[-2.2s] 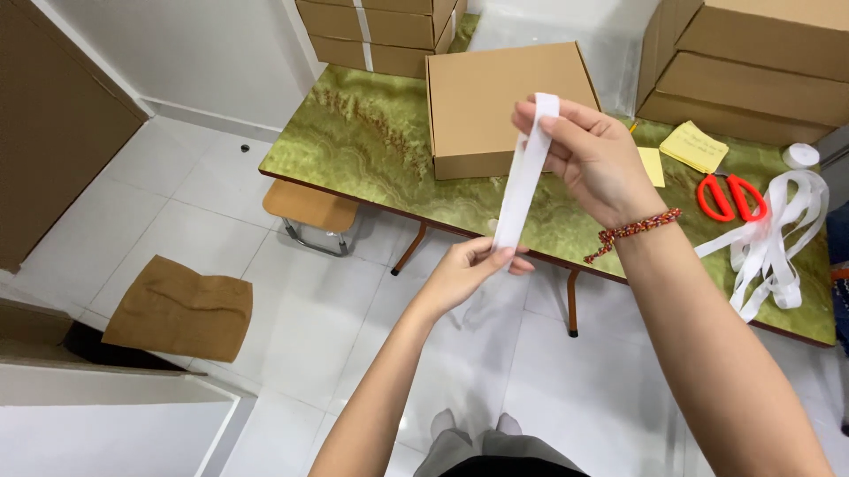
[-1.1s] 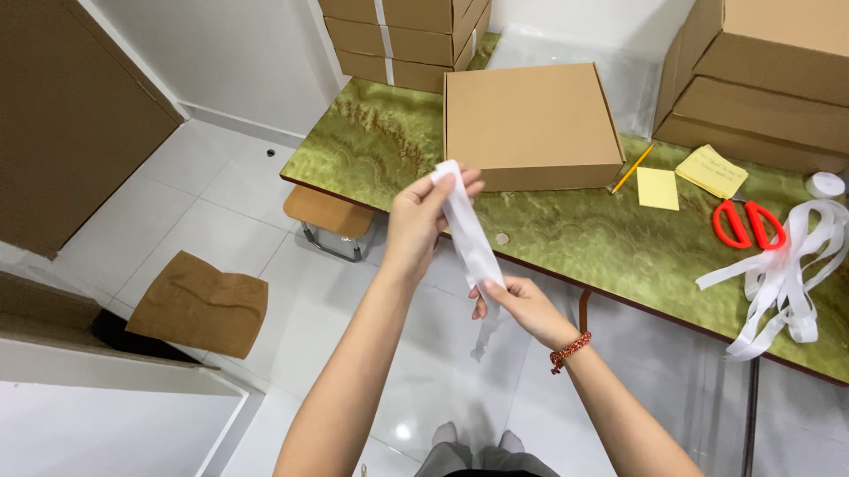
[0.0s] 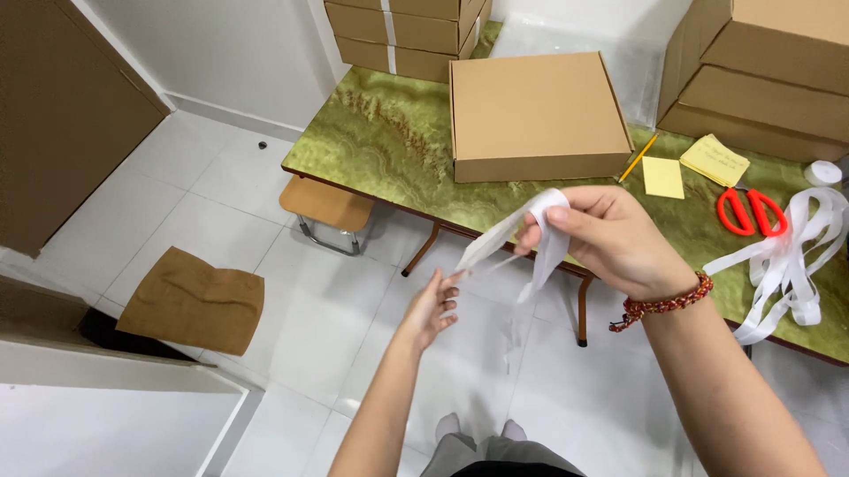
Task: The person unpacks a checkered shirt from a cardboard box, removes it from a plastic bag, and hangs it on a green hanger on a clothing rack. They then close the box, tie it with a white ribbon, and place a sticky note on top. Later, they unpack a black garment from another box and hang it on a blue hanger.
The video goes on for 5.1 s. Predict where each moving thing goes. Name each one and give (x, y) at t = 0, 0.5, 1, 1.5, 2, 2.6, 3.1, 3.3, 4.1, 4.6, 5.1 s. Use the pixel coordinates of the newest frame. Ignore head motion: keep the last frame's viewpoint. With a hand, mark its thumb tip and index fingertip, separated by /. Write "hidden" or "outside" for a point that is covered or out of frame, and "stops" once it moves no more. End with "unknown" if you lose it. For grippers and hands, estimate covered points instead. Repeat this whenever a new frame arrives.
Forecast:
white ribbon: (531, 225) (529, 203) (517, 229) (574, 223) (603, 275) (630, 269) (822, 282) outside (780, 263) (793, 266) (793, 266)
left hand: (439, 267)/(461, 275) (470, 277)/(492, 289) (451, 281)/(462, 297) (583, 263)/(582, 267) (583, 342)/(586, 352) (638, 296)/(636, 284) outside outside (788, 201)/(776, 212) (647, 232)/(652, 241) (535, 239)/(511, 233)
right hand: (545, 213)/(521, 216) (553, 131)/(514, 130) (549, 150)/(515, 152) (598, 183)/(564, 177) (661, 199)/(634, 186) (662, 253)/(642, 245) outside outside/(838, 250) (784, 272)/(798, 270) (732, 258)/(740, 243) (603, 240)/(595, 225)

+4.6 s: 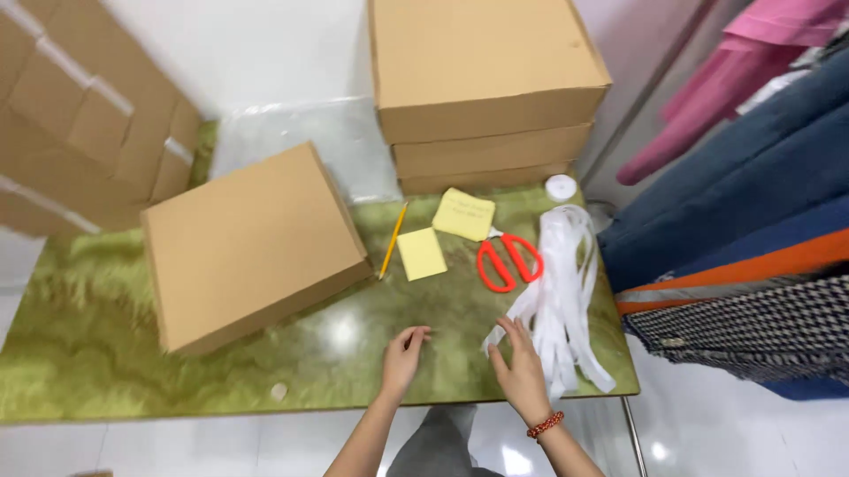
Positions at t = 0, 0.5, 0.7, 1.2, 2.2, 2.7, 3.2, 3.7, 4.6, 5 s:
cardboard box with hinged lid: (255, 246) (255, 246) (255, 246) (257, 241) (157, 345) (169, 363) (107, 362) (69, 299) (105, 294) (105, 294)
clear plastic zip bag: hidden hidden hidden hidden hidden hidden (35, 397) (35, 397) (144, 337) (81, 355)
black drawstring shorts: hidden hidden hidden hidden hidden hidden outside outside (149, 310) (128, 326)
left hand: (419, 329)/(431, 331) (293, 406)/(276, 397) (234, 410)/(225, 399) (187, 382)/(187, 373) outside/(136, 463) outside outside/(106, 458) (79, 441)/(93, 425) (117, 413)/(59, 401) (26, 408)/outside
right hand: (490, 346)/(495, 320) (362, 378)/(356, 356) (319, 339)/(325, 336) (274, 282)/(303, 301) (181, 401)/(206, 393) (216, 431)/(225, 432) (51, 362)/(59, 389) outside (255, 332)/(238, 275) (197, 318)/(170, 268)

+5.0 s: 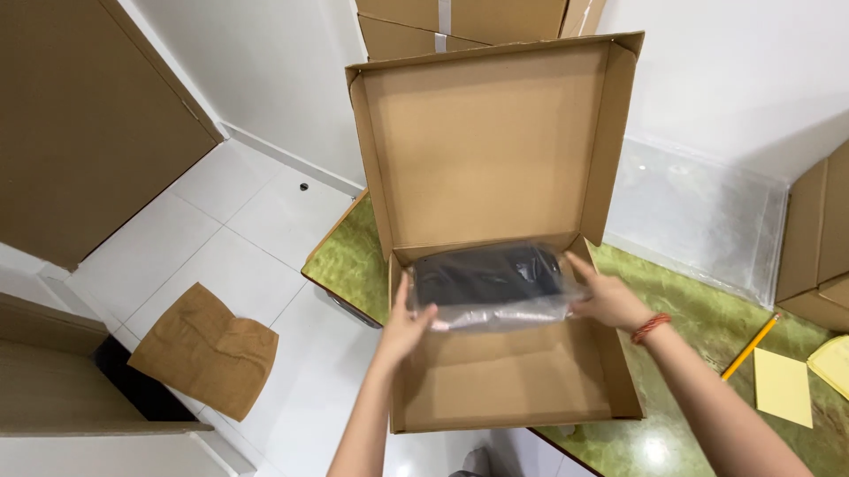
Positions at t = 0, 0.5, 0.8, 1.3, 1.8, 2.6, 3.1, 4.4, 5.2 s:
clear plastic zip bag: (491, 291) (509, 309) (552, 329) (541, 327) (589, 382) (610, 466) outside (555, 412) (555, 349)
black drawstring shorts: (488, 276) (487, 279) (487, 279) (487, 279) (487, 279) (487, 279) (487, 279) (494, 298) (509, 285)
left hand: (437, 308)/(406, 273) (384, 272)/(389, 242) (386, 287)/(406, 257) (444, 328)/(378, 295) (714, 400)/(738, 399) outside/(540, 473) outside/(490, 446) (429, 393)/(447, 386) (406, 301)/(382, 289)
right hand: (570, 313)/(564, 254) (639, 249)/(621, 223) (691, 266)/(653, 249) (700, 337)/(674, 315) (717, 377)/(700, 365) (744, 404)/(726, 390) (779, 464)/(762, 455) (512, 308)/(517, 301) (539, 276)/(522, 279)

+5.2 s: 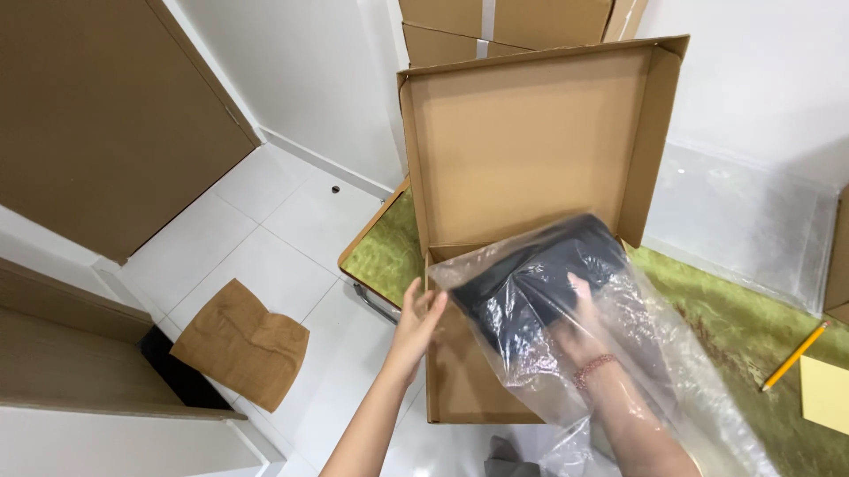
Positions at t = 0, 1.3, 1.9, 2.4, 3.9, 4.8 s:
clear plastic zip bag: (590, 338) (506, 344) (534, 371) (529, 387) outside outside
black drawstring shorts: (541, 281) (672, 463) outside outside outside outside
left hand: (446, 289)/(420, 280) (366, 298)/(365, 299) (392, 311)/(391, 314) (488, 408)/(484, 382) outside outside
right hand: (572, 273)/(554, 276) (691, 403)/(681, 398) outside/(718, 470) (666, 438)/(677, 431) outside outside

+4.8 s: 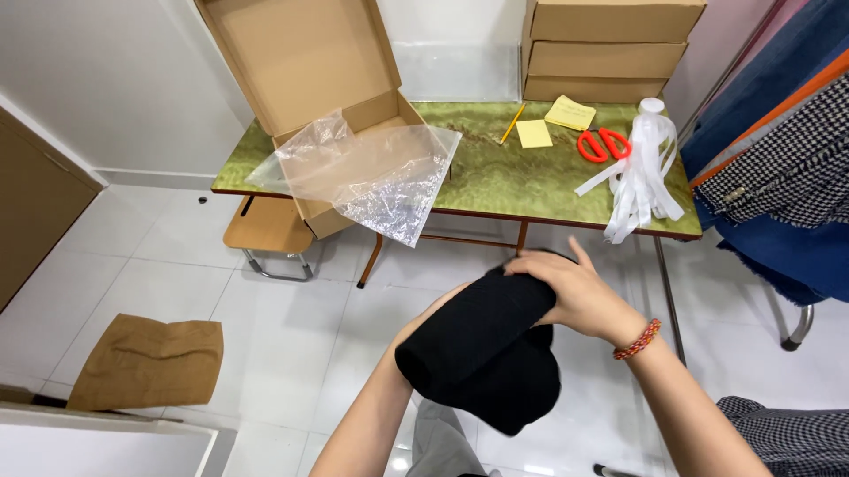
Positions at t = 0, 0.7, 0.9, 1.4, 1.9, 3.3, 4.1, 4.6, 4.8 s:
black drawstring shorts: (484, 344) (536, 309) (554, 314) (526, 292) (511, 293) (518, 306) (530, 321) (568, 293) (585, 233)
left hand: (431, 268)/(447, 271) (455, 302)/(428, 238) (493, 314)/(448, 223) (475, 260)/(455, 251) (438, 249)/(443, 260) (466, 257)/(464, 226) (528, 250)/(525, 244) (567, 279)/(534, 233) (609, 285)/(577, 223)
right hand: (532, 326)/(509, 274) (552, 280)/(545, 301) (568, 269)/(549, 285) (637, 304)/(628, 226) (564, 281)/(559, 240) (570, 261)/(551, 241) (564, 318)/(579, 236) (606, 241)/(599, 244) (617, 210)/(600, 217)

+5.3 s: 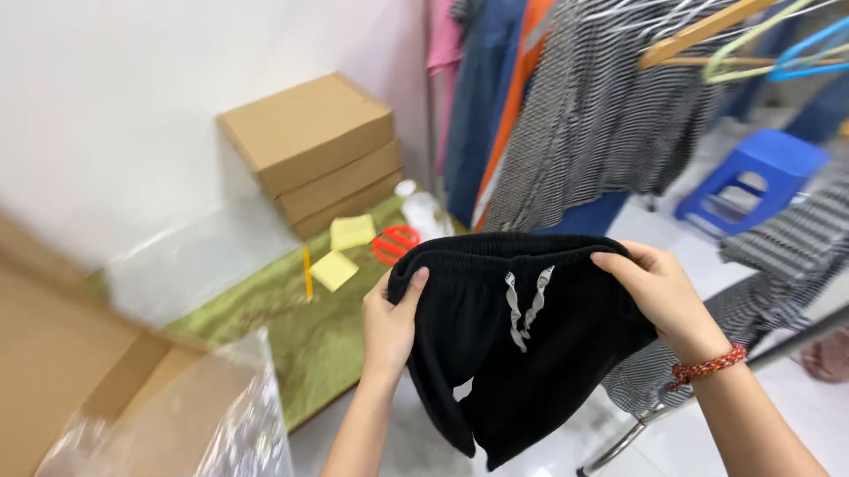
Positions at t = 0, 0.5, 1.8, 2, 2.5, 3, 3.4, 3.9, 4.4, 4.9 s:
black drawstring shorts: (511, 331) (602, 270) (686, 124) (674, 132) (655, 173) (637, 202) (618, 189) (627, 204) (634, 228) (631, 182)
blue plastic hanger: (809, 56) (809, 56) outside outside outside outside (746, 155) (739, 188) (699, 167) (666, 97)
left hand: (423, 270)/(424, 271) (550, 178)/(541, 185) (685, 100)/(734, 66) (681, 104)/(723, 71) (713, 119)/(715, 108) (683, 155)/(708, 136) (675, 127)/(677, 127) (617, 98)/(615, 118) (635, 155)/(634, 160) (648, 139)/(682, 117)
right hand: (595, 258)/(590, 267) (758, 233)/(753, 240) outside outside outside outside (812, 212)/(756, 214) (831, 224)/(776, 248) (713, 173)/(697, 190) (673, 112)/(677, 90)

